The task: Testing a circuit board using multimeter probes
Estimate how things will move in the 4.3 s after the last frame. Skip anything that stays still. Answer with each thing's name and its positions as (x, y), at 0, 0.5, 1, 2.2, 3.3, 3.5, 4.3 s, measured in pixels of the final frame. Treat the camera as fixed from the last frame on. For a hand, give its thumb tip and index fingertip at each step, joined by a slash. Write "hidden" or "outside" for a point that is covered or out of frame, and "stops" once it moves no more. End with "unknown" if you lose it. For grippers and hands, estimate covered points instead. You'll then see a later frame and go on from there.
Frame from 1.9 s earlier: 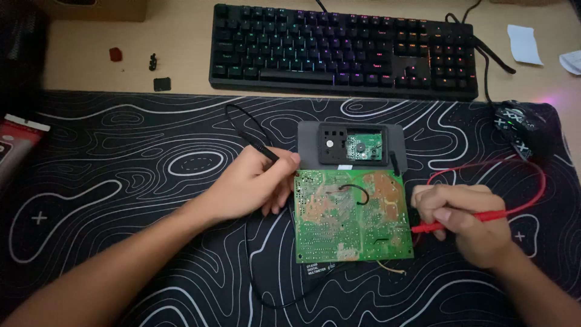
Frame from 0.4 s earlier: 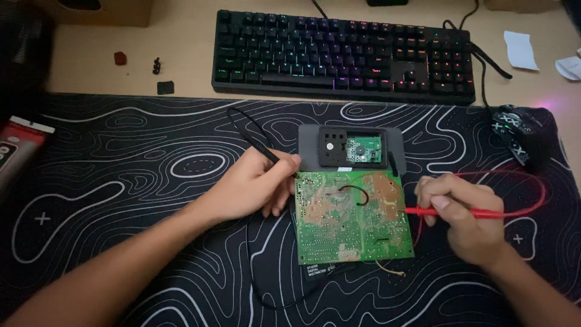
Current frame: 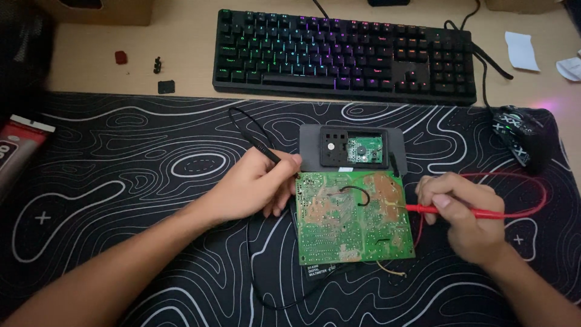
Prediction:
black multimeter probe: (268, 153) (268, 151) (275, 153) (286, 148) (285, 148) (278, 147) (270, 150)
left hand: (301, 158)/(292, 193) (303, 156)/(284, 204) (309, 154)/(284, 209) (309, 159)/(285, 199) (308, 158)/(287, 196) (301, 157)/(292, 175) (300, 147)/(281, 195)

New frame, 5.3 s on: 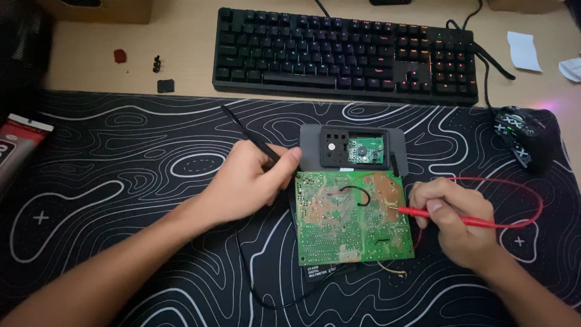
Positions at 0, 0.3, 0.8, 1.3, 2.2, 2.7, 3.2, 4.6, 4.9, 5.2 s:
red multimeter probe: (444, 217) (443, 216) (444, 217) (443, 217) (442, 218) (442, 217) (442, 217) (449, 223) stops
left hand: (299, 151)/(277, 196) (300, 148)/(282, 194) (301, 149)/(284, 195) (300, 149)/(289, 194) (303, 154)/(289, 199) (302, 153)/(289, 197) (303, 152)/(291, 195) (301, 152)/(286, 199) (297, 155)/(286, 208) (296, 155)/(290, 199)

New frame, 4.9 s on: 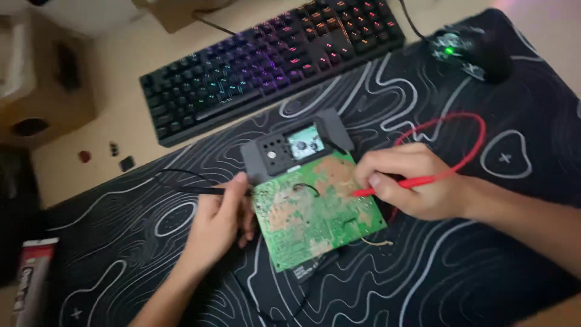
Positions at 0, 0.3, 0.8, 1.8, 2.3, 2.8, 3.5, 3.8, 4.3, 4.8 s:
red multimeter probe: (396, 186) (396, 182) (395, 177) (370, 156) (364, 165) (377, 161) (391, 142) (392, 148) (389, 152) (390, 132)
black multimeter probe: (214, 191) (214, 189) (214, 190) (204, 191) stops
right hand: (364, 170)/(362, 188) (369, 170)/(365, 190) (361, 169)/(360, 187) (356, 180)/(352, 166) (353, 187)/(345, 176) (351, 185)/(358, 183) (361, 163)/(368, 155) (362, 168)/(371, 164) (358, 172)/(363, 164) (359, 148)/(366, 138)

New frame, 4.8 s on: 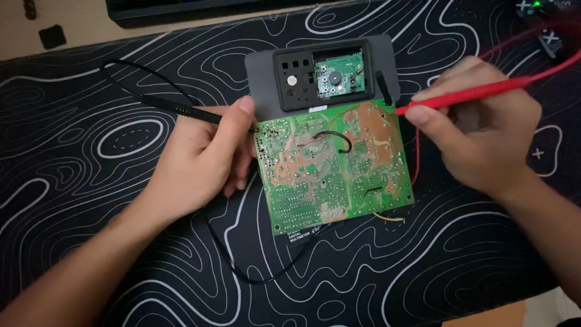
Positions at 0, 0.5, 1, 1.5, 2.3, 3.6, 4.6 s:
red multimeter probe: (461, 96) (445, 77) (438, 74) (434, 75) (446, 72) (407, 200) (406, 196)
black multimeter probe: (196, 114) (200, 115) (202, 115) (201, 115) (200, 114) (204, 104) (204, 104)
left hand: (250, 102)/(249, 162) (250, 103)/(253, 155) (252, 103)/(255, 159) (253, 101)/(252, 167) (259, 106)/(254, 171) (336, 229)/(331, 217) (335, 224)/(326, 218)
right hand: (408, 108)/(422, 97) (406, 98)/(412, 103) (410, 96)/(420, 98) (407, 90)/(416, 97) (423, 88)/(421, 87) (398, 212)/(366, 192) (391, 206)/(373, 195)

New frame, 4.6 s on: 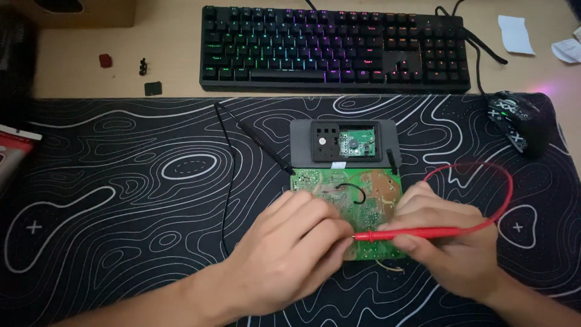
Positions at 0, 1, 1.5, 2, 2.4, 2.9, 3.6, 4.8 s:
red multimeter probe: (405, 233) (463, 172) (458, 171) (449, 176) (446, 174) (434, 163) (430, 159) (440, 199)
black multimeter probe: (265, 148) (265, 148) (265, 148) (265, 148) (263, 151) (258, 155) (256, 158) (259, 163)
left hand: (353, 239)/(346, 236) (350, 239)/(349, 189) (316, 198)/(281, 226) (285, 137)/(272, 201) (288, 149)/(283, 211) (287, 155)/(286, 199) (287, 156)/(285, 202) (287, 157)/(289, 193)
right hand: (393, 239)/(379, 232) (470, 165)/(449, 183) (451, 172)/(437, 169) (435, 175)/(424, 170) (432, 173)/(425, 169) (426, 165)/(415, 167) (425, 163)/(415, 166) (421, 198)/(406, 192)

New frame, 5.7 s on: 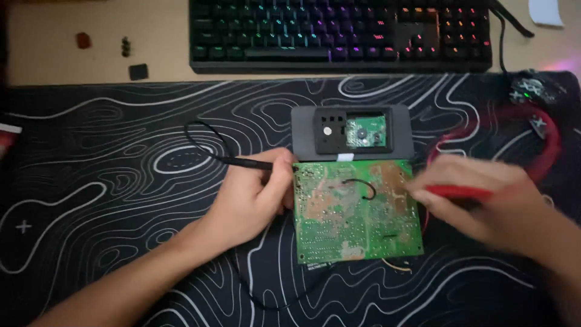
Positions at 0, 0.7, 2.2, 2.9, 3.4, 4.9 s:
red multimeter probe: (449, 191) (548, 166) (453, 162) (465, 155) (462, 152) (454, 132)
small black screwdriver: (425, 154) (425, 154) (433, 165) (442, 157) (438, 161) (427, 150)
right hand: (424, 203)/(410, 194) (515, 144)/(501, 136) (419, 165)/(417, 156) (434, 156)/(430, 152) (435, 153)/(433, 152) (428, 140)/(428, 145)

